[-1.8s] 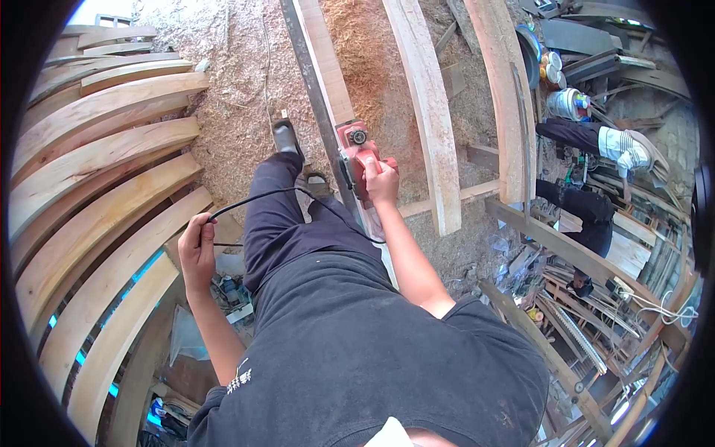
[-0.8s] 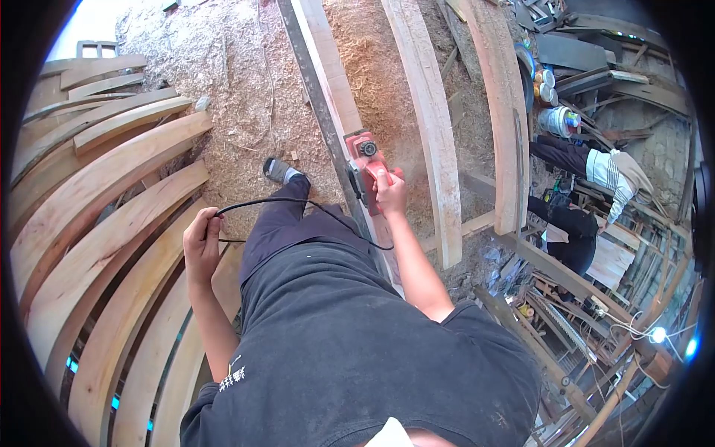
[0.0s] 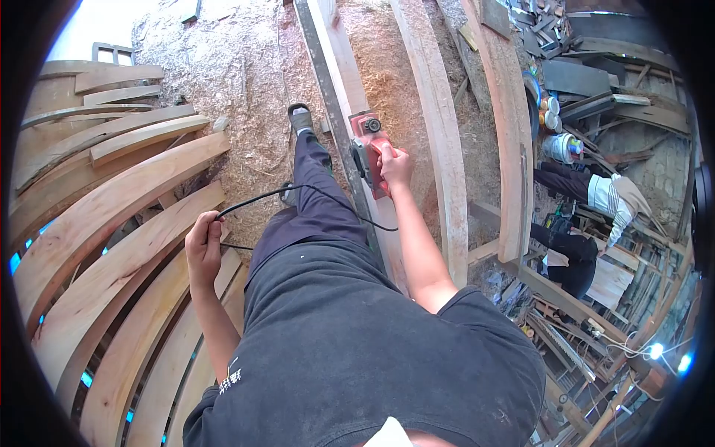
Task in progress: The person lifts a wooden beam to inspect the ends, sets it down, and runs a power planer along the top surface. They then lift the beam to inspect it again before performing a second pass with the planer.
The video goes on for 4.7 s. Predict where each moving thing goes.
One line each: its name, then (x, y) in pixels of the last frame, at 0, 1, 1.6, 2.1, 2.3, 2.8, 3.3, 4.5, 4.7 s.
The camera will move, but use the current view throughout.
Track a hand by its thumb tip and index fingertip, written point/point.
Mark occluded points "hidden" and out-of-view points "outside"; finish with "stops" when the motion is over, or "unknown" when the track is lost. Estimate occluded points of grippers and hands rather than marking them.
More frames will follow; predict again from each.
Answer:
red electric planer: (372, 153) (348, 62) (339, 9) (360, 84) (376, 153) (394, 251) (419, 336) (429, 382) (427, 379)
black power cord: (302, 187) (276, 57) (258, 21) (248, 132) (258, 209) (303, 316) (363, 376) (398, 414) (400, 410)
left hand: (217, 221)/(219, 219) (193, 88)/(197, 90) (178, 64)/(181, 65) (161, 183)/(163, 177) (170, 249)/(171, 243) (218, 344)/(218, 338) (297, 409)/(296, 405) (367, 432)/(367, 429) (371, 429)/(370, 426)
right hand: (385, 144)/(380, 160) (360, 54)/(355, 71) outside/(345, 11) (381, 62)/(371, 74) (399, 129)/(386, 140) (417, 237)/(404, 246) (437, 329)/(427, 332) (438, 378)/(433, 381) (436, 376)/(431, 379)

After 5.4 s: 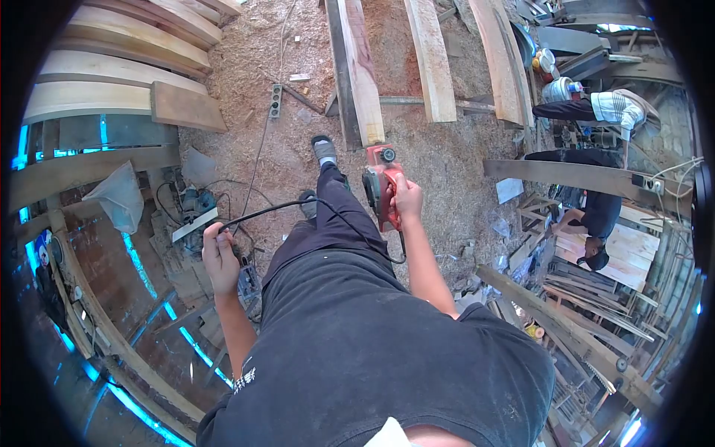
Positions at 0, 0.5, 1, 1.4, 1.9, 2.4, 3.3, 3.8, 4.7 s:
red electric planer: (383, 187) (383, 190) (383, 184) (383, 178) (382, 158) (380, 129) (366, 63) (355, 30) outside
black power cord: (306, 201) (305, 200) (310, 195) (310, 188) (313, 159) (313, 122) (294, 46) (280, 6) outside
left hand: (220, 233)/(223, 224) (219, 227)/(223, 221) (224, 222)/(227, 215) (225, 215)/(228, 208) (225, 187)/(228, 179) (226, 143)/(228, 138) (213, 51)/(216, 52) (207, 6)/(210, 6) outside
right hand: (399, 174)/(390, 187) (398, 177)/(389, 192) (399, 174)/(390, 189) (398, 168)/(389, 185) (395, 152)/(386, 168) (391, 125)/(383, 142) (379, 58)/(372, 72) (370, 25)/(363, 37) outside

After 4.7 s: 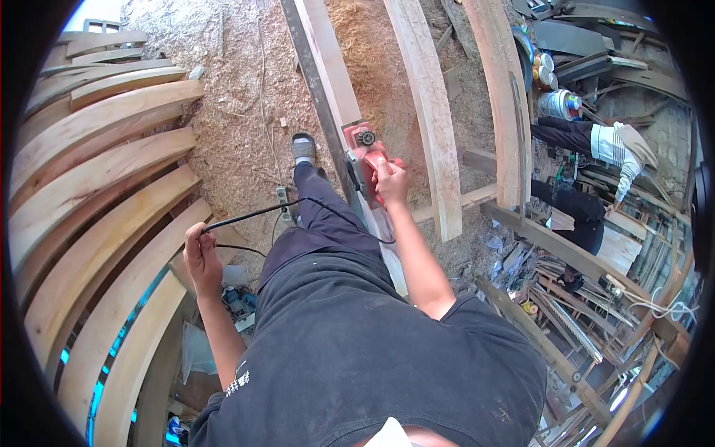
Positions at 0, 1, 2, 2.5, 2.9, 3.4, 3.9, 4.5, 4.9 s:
red electric planer: (366, 163) (339, 64) outside outside outside outside outside (375, 63) (420, 191)
black power cord: (299, 200) (255, 24) outside outside outside outside outside (212, 139) (310, 328)
left hand: (205, 234)/(206, 227) (157, 96)/(161, 93) outside outside outside outside unknown
right hand: (381, 159)/(375, 174) (352, 58)/(348, 77) outside outside outside outside outside (403, 34)/(386, 52) (453, 171)/(432, 181)

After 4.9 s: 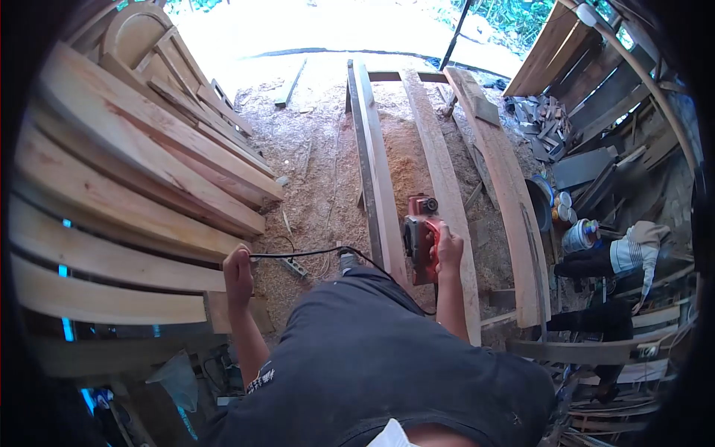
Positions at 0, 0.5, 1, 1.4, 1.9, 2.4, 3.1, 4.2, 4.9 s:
red electric planer: (422, 239) (438, 380) (458, 427) (467, 446) (474, 426) (474, 352) (469, 337) stops
black power cord: (335, 249) (350, 401) outside outside (411, 427) (420, 386) (440, 376) stops
long wooden beam with reddish grain: (378, 165) (378, 165) (378, 165) (378, 165) (378, 165) (378, 165) (378, 165) (407, 319) (426, 334)
left hand: (242, 249)/(245, 267) (267, 426)/(271, 432) outside outside outside (393, 419)/(387, 419) (411, 398)/(405, 396) (404, 396)/(403, 384) (421, 411)/(415, 398)
right hand: (442, 223)/(431, 234) (464, 390)/(450, 396) (479, 440)/(467, 444) outside (497, 434)/(486, 437) (491, 352)/(483, 358) (483, 338)/(482, 341) (416, 396)/(420, 378) (432, 412)/(438, 398)

